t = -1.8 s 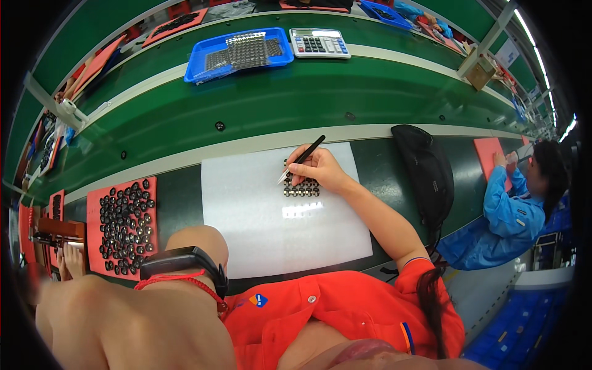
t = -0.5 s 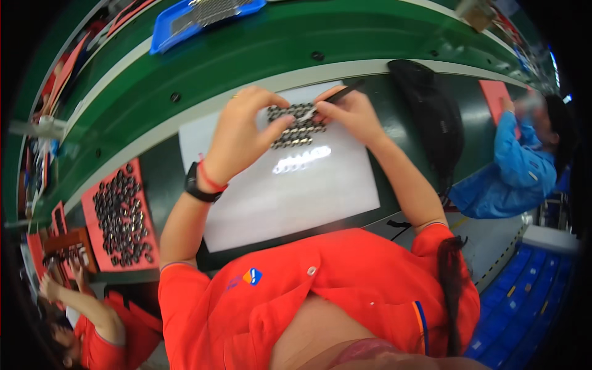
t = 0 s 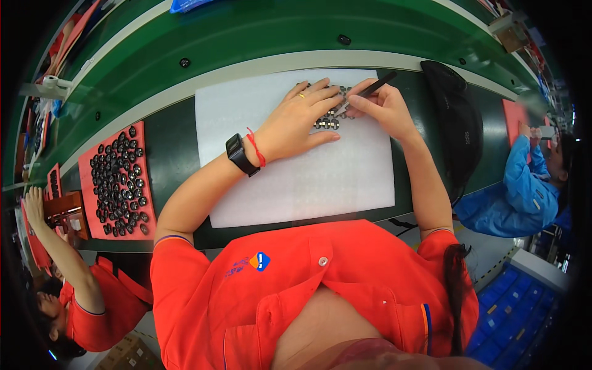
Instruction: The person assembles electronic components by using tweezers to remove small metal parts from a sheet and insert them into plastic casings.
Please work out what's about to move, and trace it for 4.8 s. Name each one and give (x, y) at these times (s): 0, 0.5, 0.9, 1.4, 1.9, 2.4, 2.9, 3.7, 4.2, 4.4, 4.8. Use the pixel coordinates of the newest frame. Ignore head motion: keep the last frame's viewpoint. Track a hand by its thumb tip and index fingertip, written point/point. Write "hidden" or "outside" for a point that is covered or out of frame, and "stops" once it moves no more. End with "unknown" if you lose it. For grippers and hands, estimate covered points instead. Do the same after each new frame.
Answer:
black tweezers with white tips: (367, 92) (368, 90) (376, 102) (374, 102) (372, 103) (374, 101) (374, 99) (372, 100) (373, 96) (374, 93) (368, 93)
clear sheet of small metal parts: (329, 111) (326, 108) (333, 107) (333, 107) (332, 107) (334, 107) (334, 106) (333, 106) (329, 109) (316, 109) (316, 109)
black oval plastic casing: (344, 40) (344, 40) (344, 40) (344, 40) (344, 40) (344, 40) (344, 40) (344, 40) (344, 40) (344, 40) (251, 46)
left hand: (334, 134)/(342, 98) (331, 131)/(340, 104) (330, 127)/(332, 114) (330, 126)/(332, 116) (330, 126)/(332, 116) (330, 126)/(330, 118) (331, 126)/(331, 116) (331, 127)/(331, 115) (330, 127)/(333, 111) (311, 93)/(313, 76) (252, 50)/(257, 39)
right hand: (352, 99)/(350, 95) (355, 99)/(350, 95) (361, 108)/(357, 99) (360, 109)/(357, 100) (358, 110)/(354, 103) (361, 106)/(357, 100) (361, 105)/(357, 100) (360, 104)/(356, 99) (372, 93)/(365, 94) (375, 88)/(367, 89) (367, 88)/(361, 90)

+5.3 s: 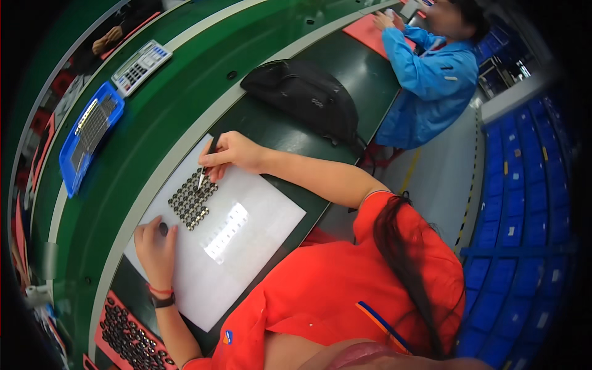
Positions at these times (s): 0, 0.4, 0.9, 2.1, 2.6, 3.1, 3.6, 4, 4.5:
black tweezers with white tips: (209, 157) (208, 156) (166, 183) (176, 186) (176, 186) (176, 187) (178, 187) (179, 197) (179, 194)
right hand: (204, 158)/(204, 162) (202, 157)/(202, 162) (158, 195)/(162, 196) (170, 199)/(172, 195) (170, 199)/(172, 195) (170, 199)/(171, 197) (172, 204)/(172, 198) (176, 215)/(173, 209) (176, 210)/(171, 204)

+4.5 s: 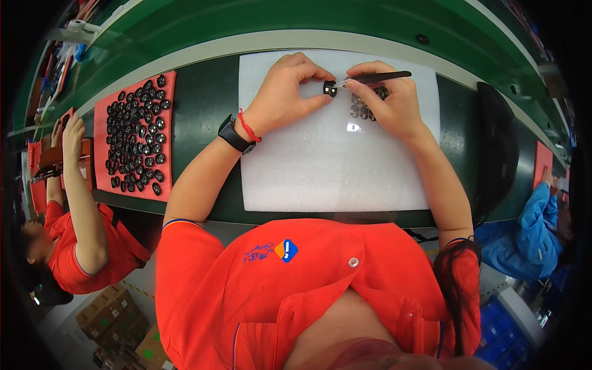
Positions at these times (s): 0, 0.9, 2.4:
black tweezers with white tips: (373, 78) (376, 77) (390, 61)
black oval plastic casing: (330, 89) (332, 87) (333, 75)
left hand: (327, 97)/(330, 81) (327, 92)/(330, 77) (327, 80)/(339, 64)
right hand: (353, 84)/(353, 74) (357, 82)/(356, 74) (368, 64)/(370, 56)

